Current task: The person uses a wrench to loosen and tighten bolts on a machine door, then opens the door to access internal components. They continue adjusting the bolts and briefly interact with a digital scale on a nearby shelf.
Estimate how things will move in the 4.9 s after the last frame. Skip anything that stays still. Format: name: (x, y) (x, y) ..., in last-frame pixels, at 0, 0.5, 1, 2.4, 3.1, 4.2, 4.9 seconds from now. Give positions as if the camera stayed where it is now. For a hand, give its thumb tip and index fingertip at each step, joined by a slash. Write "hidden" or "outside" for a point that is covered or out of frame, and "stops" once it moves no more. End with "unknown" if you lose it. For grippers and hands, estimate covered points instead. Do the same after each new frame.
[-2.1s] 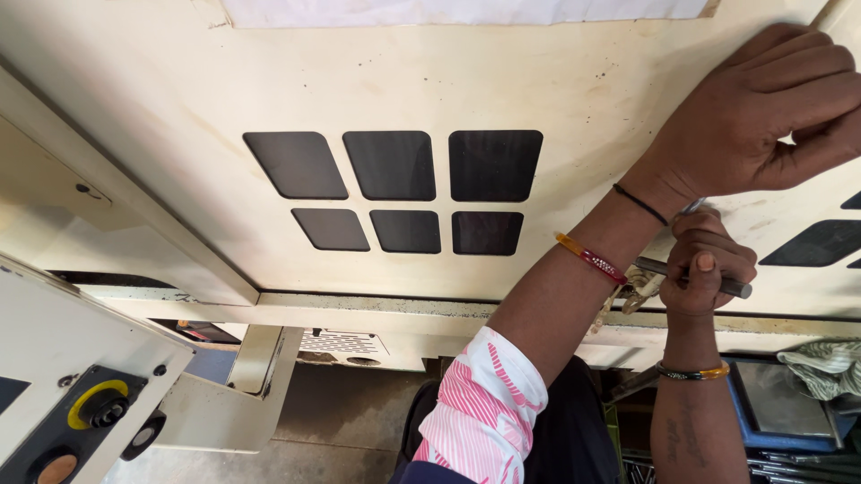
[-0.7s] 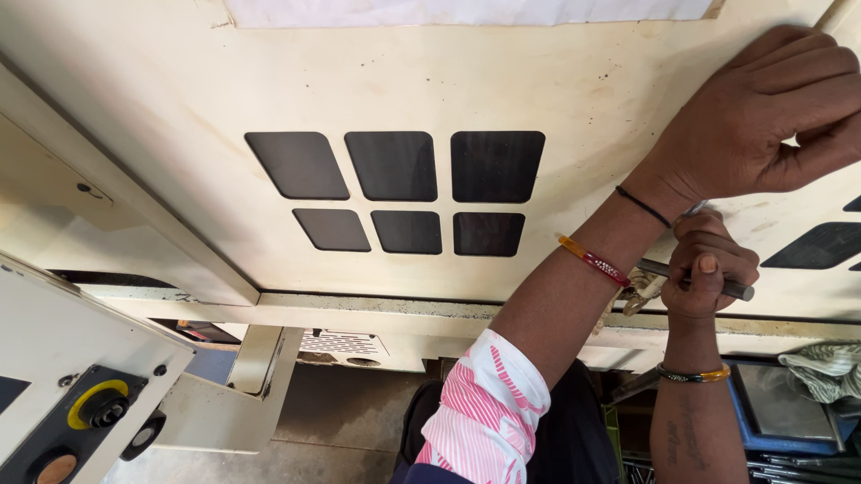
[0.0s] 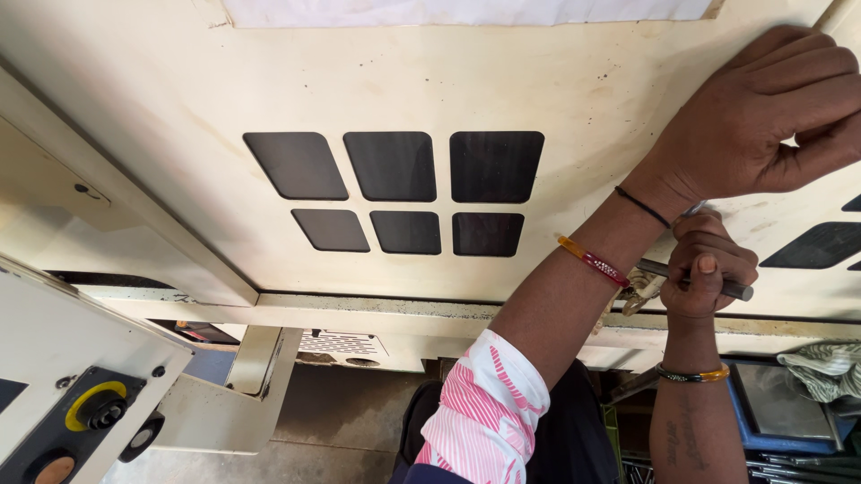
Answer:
cream sliding machine door with paper sheet: (432, 140) (432, 140) (432, 140) (432, 140) (432, 140) (442, 134) (284, 142)
cream sliding machine door with handle and latch: (787, 242) (787, 242) (787, 242) (787, 242) (787, 242) (856, 242) (802, 251)
steel rod: (696, 278) (696, 278) (694, 278) (695, 277) (696, 278) (727, 282) (586, 281)
left hand: outside outside outside outside outside outside (548, 28)/(501, 114)
right hand: (710, 250)/(682, 276) (707, 251)/(683, 275) (708, 248)/(682, 275) (708, 248)/(682, 275) (710, 250)/(682, 274) (748, 254)/(715, 270) (616, 193)/(592, 210)

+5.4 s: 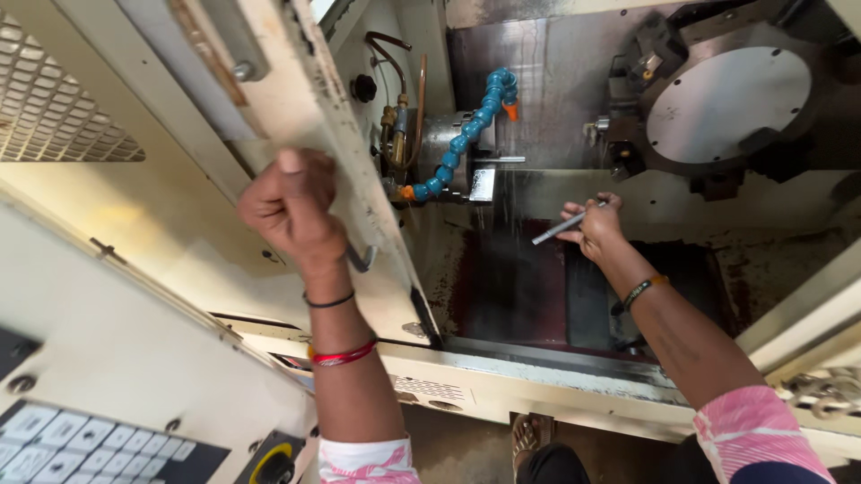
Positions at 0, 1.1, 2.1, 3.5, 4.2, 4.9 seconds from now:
cream sliding machine door with paper sheet: (303, 148) (323, 140) (307, 137) (340, 158) (467, 167) (449, 175)
steel rod: (565, 225) (594, 153) (547, 130) (501, 161) hidden hidden
steel rod: (500, 160) (584, 115) (560, 152) (469, 288) (275, 445) (262, 434)
left hand: (283, 156)/(318, 200) (320, 129)/(343, 180) (323, 132)/(346, 187) (302, 170)/(326, 209) (525, 139)/(543, 171) unknown
right hand: (590, 202)/(595, 196) (603, 141)/(627, 141) (538, 154)/(554, 147) (483, 310)/(473, 304) (321, 422)/(283, 386) (229, 443)/(171, 421)

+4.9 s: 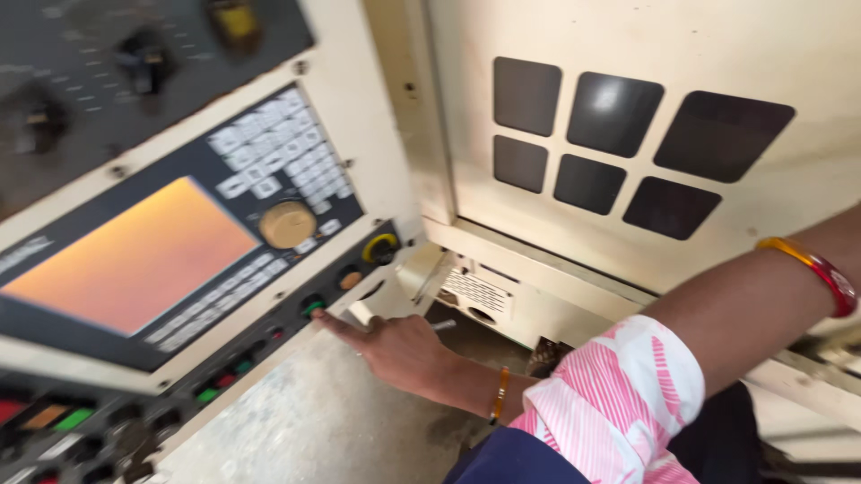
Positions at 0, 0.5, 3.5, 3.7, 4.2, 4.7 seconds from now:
cream sliding machine door with paper sheet: (598, 128) (577, 135) stops
steel rod: (479, 322) (497, 306) outside outside outside outside
right hand: (367, 343)/(321, 309) (493, 311)/(481, 277) outside outside outside outside

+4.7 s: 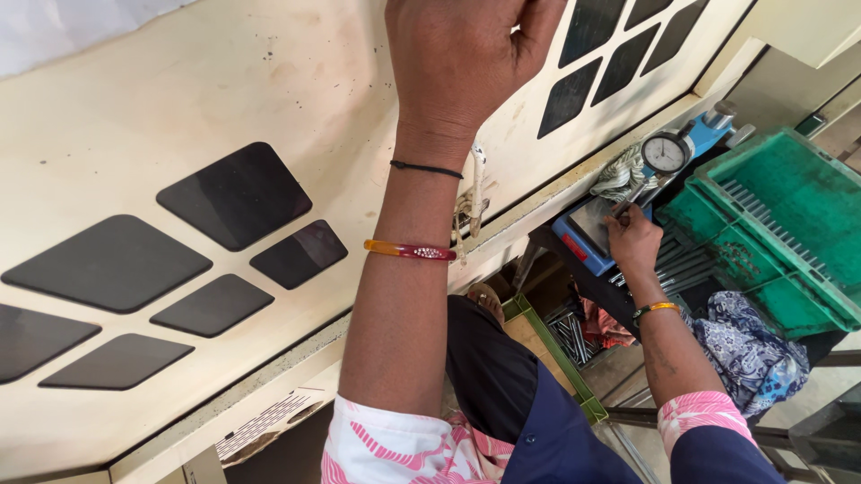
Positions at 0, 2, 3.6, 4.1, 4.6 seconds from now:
left hand: outside/(522, 28) outside/(521, 26) outside/(506, 35) unknown
right hand: (610, 217)/(618, 208) (608, 216)/(618, 208) (621, 210)/(634, 198) (613, 221)/(623, 210) (610, 215)/(621, 206)

